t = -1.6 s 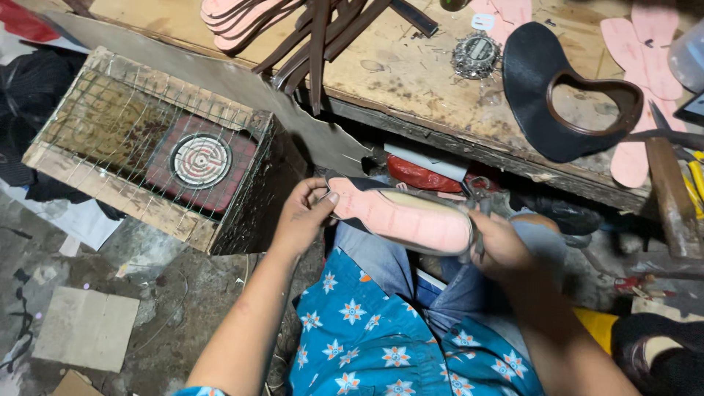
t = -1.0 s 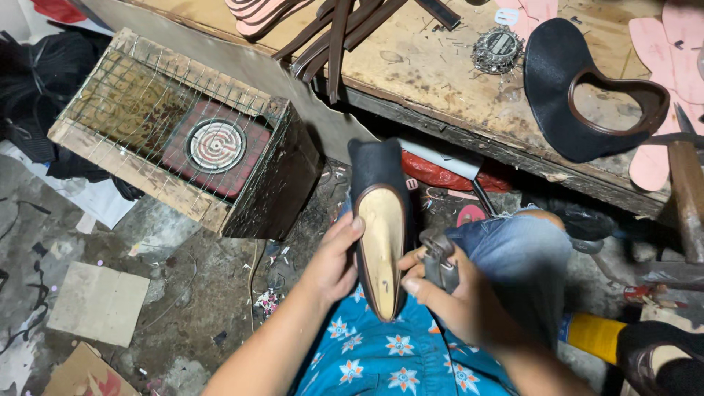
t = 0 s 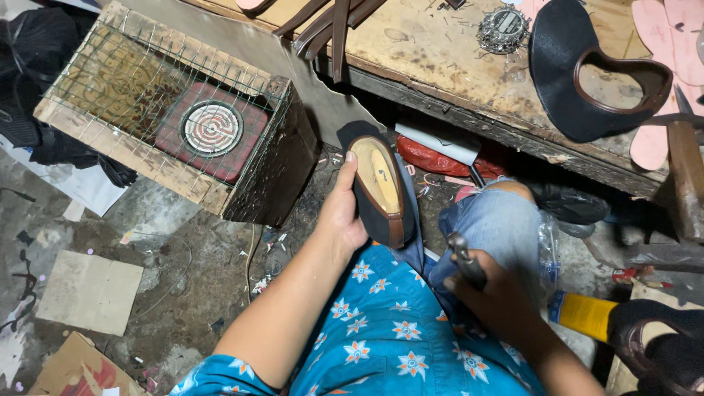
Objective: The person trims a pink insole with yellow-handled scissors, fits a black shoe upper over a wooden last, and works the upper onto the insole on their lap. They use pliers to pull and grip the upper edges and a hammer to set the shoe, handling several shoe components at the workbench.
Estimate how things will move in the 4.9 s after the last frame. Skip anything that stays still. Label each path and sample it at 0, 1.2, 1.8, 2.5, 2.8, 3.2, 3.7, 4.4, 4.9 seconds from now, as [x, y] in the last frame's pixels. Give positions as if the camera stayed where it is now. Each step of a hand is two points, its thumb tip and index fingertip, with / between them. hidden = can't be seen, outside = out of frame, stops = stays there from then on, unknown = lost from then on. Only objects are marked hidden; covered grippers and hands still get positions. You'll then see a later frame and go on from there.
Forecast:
black shoe upper on wooden last with pink insole: [378, 185] [425, 235] [419, 237] [418, 245] [419, 246] [429, 256] [456, 214] [406, 182] [429, 188]
metal lasting pliers: [466, 264] [518, 314] stops
left hand: [348, 155]/[382, 155] [433, 222]/[445, 185] [442, 235]/[430, 188] [439, 250]/[427, 204] [437, 265]/[436, 206] [446, 273]/[445, 216] [347, 169]/[412, 191] [391, 135]/[418, 146] [389, 163]/[425, 180]
right hand: [451, 283]/[458, 260] [455, 244]/[475, 175] [457, 216]/[463, 205] [445, 238]/[442, 198] [444, 265]/[450, 214] [461, 278]/[443, 231] [551, 181]/[553, 156] [451, 212]/[427, 216] [421, 224]/[448, 174]

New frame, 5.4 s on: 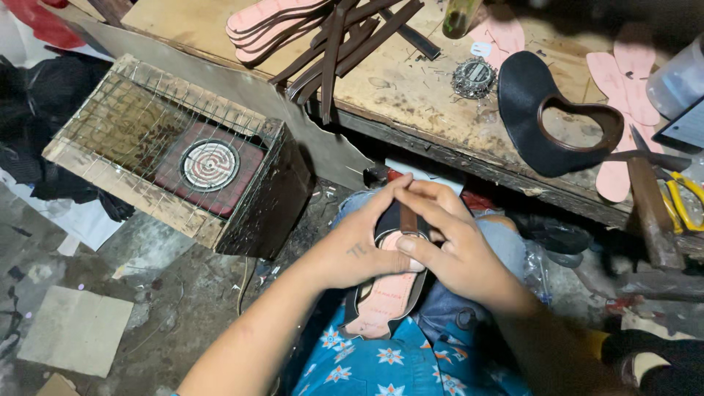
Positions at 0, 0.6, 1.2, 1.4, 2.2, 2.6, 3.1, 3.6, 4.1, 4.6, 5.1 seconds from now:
black shoe upper on wooden last with pink insole: [387, 275] [397, 273] [421, 270] [429, 271] [447, 265] [467, 270] [464, 310] [421, 255] [450, 284] [460, 296] [470, 324]
left hand: [420, 267]/[408, 174] [427, 255]/[416, 194] [439, 306]/[429, 229] [439, 308]/[424, 228] [459, 272]/[514, 241] [450, 291]/[490, 229] [445, 309]/[480, 253] [418, 236]/[433, 220] [456, 296]/[459, 268] [458, 316]/[461, 275] [469, 331]/[474, 283]
right hand: [403, 246]/[397, 196] [442, 226]/[444, 222] [431, 295]/[438, 224] [425, 303]/[445, 234] [536, 237]/[504, 258] [557, 259]/[512, 262] [496, 275]/[466, 241] [447, 278]/[446, 272] [490, 277]/[469, 231] [490, 243]/[467, 240] [504, 267]/[501, 277]

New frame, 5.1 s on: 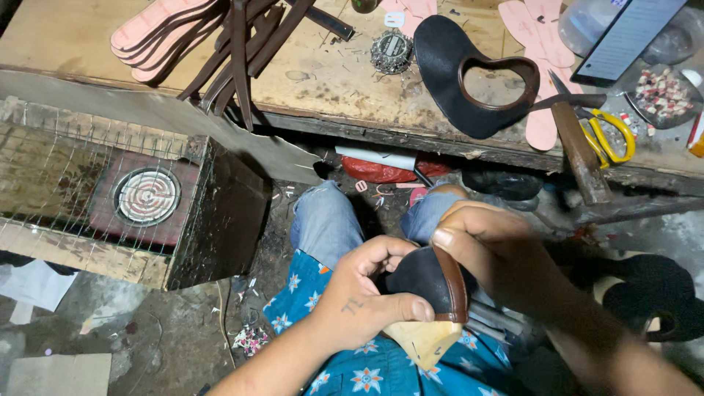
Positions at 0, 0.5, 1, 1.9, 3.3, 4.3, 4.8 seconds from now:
black shoe upper on wooden last with pink insole: [427, 299] [394, 224] [357, 277] [326, 274] [109, 300] [166, 220] [158, 221]
metal lasting pliers: [488, 319] [488, 319] [488, 319] hidden [479, 279] hidden hidden
left hand: [425, 308]/[424, 258] [372, 224]/[372, 196] [337, 202]/[342, 197] [279, 295]/[287, 274] [137, 295]/[84, 296] [177, 245]/[162, 226] [173, 240]/[165, 225]
right hand: [449, 235]/[450, 245] [433, 180]/[418, 187] [356, 247]/[348, 224] [378, 232]/[371, 218] [472, 267]/[465, 246] [494, 289]/[492, 271] [495, 292]/[495, 276]

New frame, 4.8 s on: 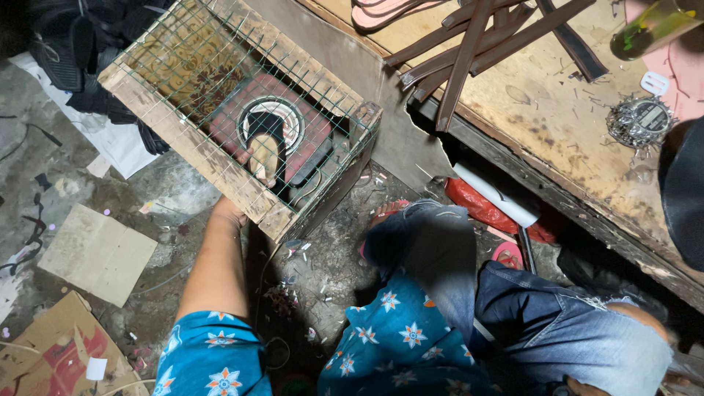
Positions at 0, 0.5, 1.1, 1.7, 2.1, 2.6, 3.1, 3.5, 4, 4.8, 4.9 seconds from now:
black shoe upper on wooden last with pink insole: [265, 148] [264, 148] [245, 216] [305, 230] [454, 261] [476, 296] [548, 301] [532, 283] [510, 295] [535, 283] [531, 283]
metal lasting pliers: hidden hidden [555, 384] [594, 350] [520, 294] [603, 300] [655, 324] [594, 344] [590, 336] [596, 312] [584, 311]
left hand: [272, 173]/[267, 154] [276, 180]/[253, 141] [240, 188]/[210, 168] [269, 238]/[307, 219] [441, 226]/[473, 229] [486, 297]/[495, 240] [536, 312]/[559, 264] [557, 306]/[594, 268] [548, 318]/[578, 278] [567, 304]/[589, 282] [569, 307]/[591, 286]
right hand: [541, 380]/[547, 364] [544, 384]/[548, 370] [537, 375]/[543, 365] [579, 345]/[569, 342] [475, 282]/[491, 274] [539, 293]/[565, 271] [626, 307]/[628, 280] [577, 354]/[577, 335] [578, 354]/[595, 346] [589, 330]/[609, 306] [577, 328]/[595, 303]

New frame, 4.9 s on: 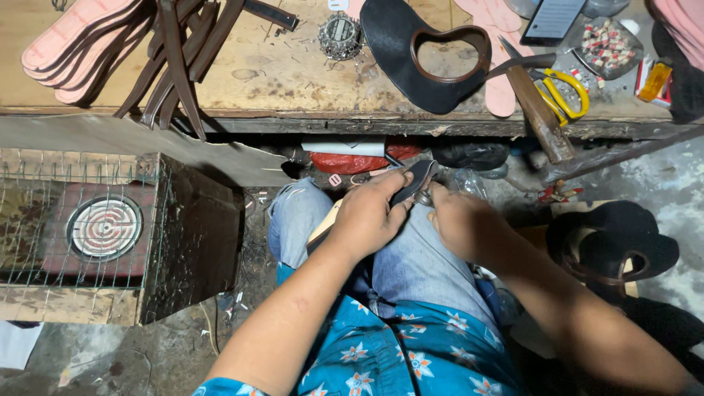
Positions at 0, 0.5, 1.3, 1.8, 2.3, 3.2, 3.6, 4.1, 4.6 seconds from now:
metal lasting pliers: [426, 198] [418, 204] [436, 212] [428, 217] [430, 215] [428, 219] [437, 216] [435, 213] [430, 209]
left hand: [406, 204]/[410, 178] [403, 209]/[402, 181] [413, 217]/[409, 178] [405, 209]/[413, 172] [412, 204]/[408, 176] [412, 211]/[412, 184] [415, 208]/[408, 183] [413, 209]/[411, 183] [417, 202]/[408, 192]
right hand: [433, 213]/[432, 186] [416, 214]/[423, 207] [439, 230]/[439, 208] [423, 227]/[432, 217] [433, 232]/[440, 219] [430, 246]/[441, 226] [440, 234]/[439, 210] [426, 219]/[435, 212] [430, 235]/[439, 219]

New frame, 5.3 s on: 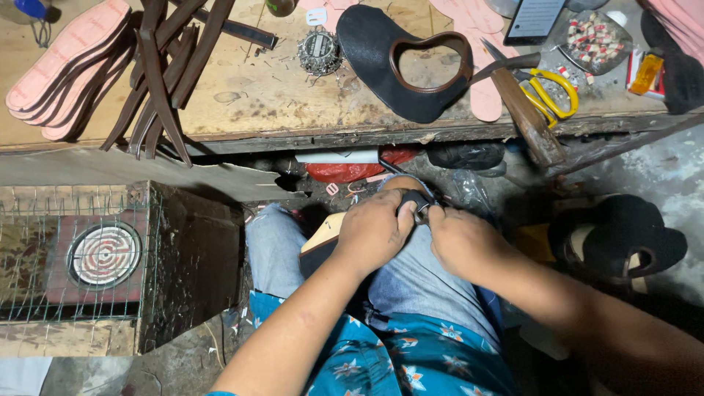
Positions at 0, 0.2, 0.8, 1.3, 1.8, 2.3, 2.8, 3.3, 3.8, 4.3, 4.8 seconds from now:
metal lasting pliers: [425, 212] [434, 216] [434, 218] [427, 215] [430, 223] [443, 227] [421, 223] [436, 223] [425, 225] [436, 222] [434, 231]
left hand: [413, 207]/[403, 201] [415, 213]/[401, 207] [417, 213]/[404, 206] [414, 207]/[404, 203] [418, 215]/[407, 204] [427, 226]/[415, 199] [414, 213]/[411, 201] [419, 220]/[408, 205] [416, 214]/[413, 202] [418, 215]/[409, 205] [424, 226]/[418, 208]
right hand: [437, 234]/[439, 224] [441, 233]/[443, 218] [441, 234]/[439, 212] [435, 233]/[438, 219] [442, 245]/[435, 215] [457, 244]/[464, 240] [436, 247]/[440, 233] [444, 239]/[446, 219] [441, 244]/[444, 233] [443, 244]/[435, 224] [461, 249]/[460, 242]

